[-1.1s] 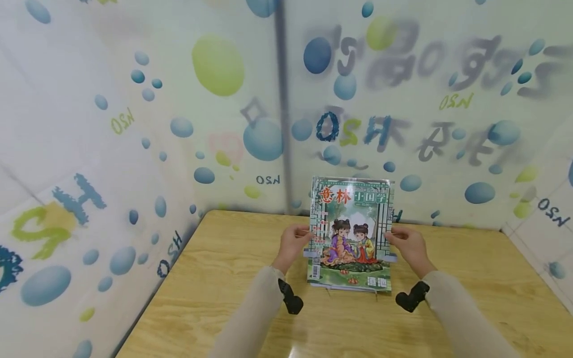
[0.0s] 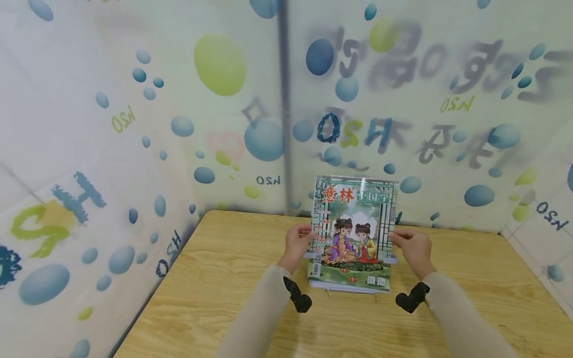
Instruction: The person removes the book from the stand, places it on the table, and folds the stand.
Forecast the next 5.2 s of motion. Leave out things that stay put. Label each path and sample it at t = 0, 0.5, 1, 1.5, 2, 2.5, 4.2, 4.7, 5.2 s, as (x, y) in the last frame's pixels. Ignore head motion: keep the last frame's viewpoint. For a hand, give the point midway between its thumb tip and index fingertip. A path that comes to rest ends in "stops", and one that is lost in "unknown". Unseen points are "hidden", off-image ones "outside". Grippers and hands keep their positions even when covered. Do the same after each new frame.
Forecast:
green illustrated magazine: (352, 233) (354, 218) (354, 203) (365, 193) (411, 205) (456, 238) (474, 303) (469, 306) (468, 303)
left hand: (309, 230) (309, 219) (306, 208) (311, 200) (346, 210) (387, 234) (413, 299) (414, 304) (410, 301)
right hand: (385, 232) (389, 220) (390, 206) (405, 196) (455, 208) (502, 237) unknown

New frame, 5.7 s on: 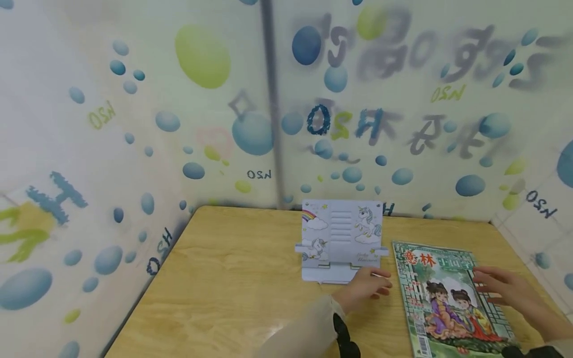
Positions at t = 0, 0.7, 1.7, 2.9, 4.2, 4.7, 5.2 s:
pale blue unicorn book stand: (341, 242) (341, 242) (342, 242) (338, 243) (324, 255) stops
left hand: (386, 280) (336, 252) (293, 224) (297, 227) (292, 258) stops
right hand: (468, 271) (393, 247) (375, 225) (368, 224) (345, 219) (357, 240) (356, 283)

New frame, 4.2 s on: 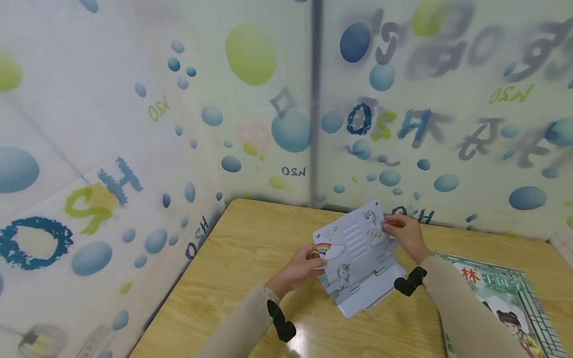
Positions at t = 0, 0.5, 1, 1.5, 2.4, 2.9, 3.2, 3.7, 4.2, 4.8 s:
left hand: (324, 257) (323, 255) (322, 256) (323, 256) (329, 263) (338, 275) (344, 279) (348, 279) (344, 280) (329, 230)
right hand: (381, 223) (393, 245) (390, 290) (383, 290) (391, 283) (395, 275) (396, 271) (396, 267) (396, 272) (356, 283)

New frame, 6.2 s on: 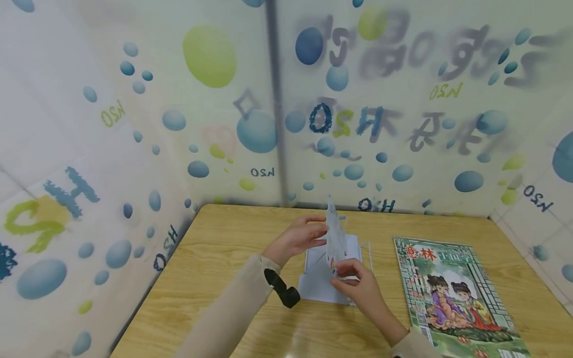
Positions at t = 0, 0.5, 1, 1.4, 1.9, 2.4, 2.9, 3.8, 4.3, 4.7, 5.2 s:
pale blue unicorn book stand: (336, 251) (345, 255) (349, 257) (349, 256) (349, 256) (350, 256) (350, 256) (349, 257) (345, 255) (340, 254) (333, 250)
left hand: (323, 223) (342, 222) (334, 227) (315, 250) (324, 260) (330, 267) (330, 270) (332, 247) (341, 231) (334, 232) (316, 235)
right hand: (329, 274) (342, 271) (350, 272) (350, 272) (350, 272) (350, 272) (350, 271) (350, 273) (343, 273) (336, 273) (326, 274)

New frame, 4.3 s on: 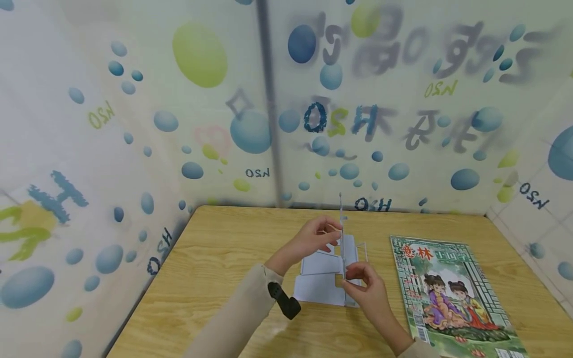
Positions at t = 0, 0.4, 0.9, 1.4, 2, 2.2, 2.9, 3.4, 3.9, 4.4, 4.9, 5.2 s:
pale blue unicorn book stand: (341, 257) (336, 255) (329, 251) (322, 251) (318, 255) (317, 256) (316, 263) stops
left hand: (336, 232) (329, 233) (311, 236) (291, 241) (275, 252) (271, 258) (270, 274) stops
right hand: (339, 274) (332, 274) (321, 276) (309, 279) (297, 285) (294, 288) (290, 294) (291, 289) (321, 276) (369, 269) (368, 280) (367, 280)

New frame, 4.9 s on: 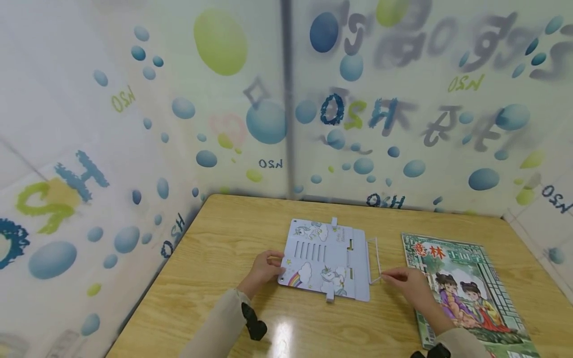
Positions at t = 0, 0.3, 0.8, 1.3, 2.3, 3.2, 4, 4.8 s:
left hand: (279, 265) (280, 265) (279, 266) (280, 265) (280, 265) (279, 264) (288, 244) (326, 218)
right hand: (378, 275) (377, 276) (375, 273) (369, 272) (357, 274) (349, 277) (345, 284) (322, 296)

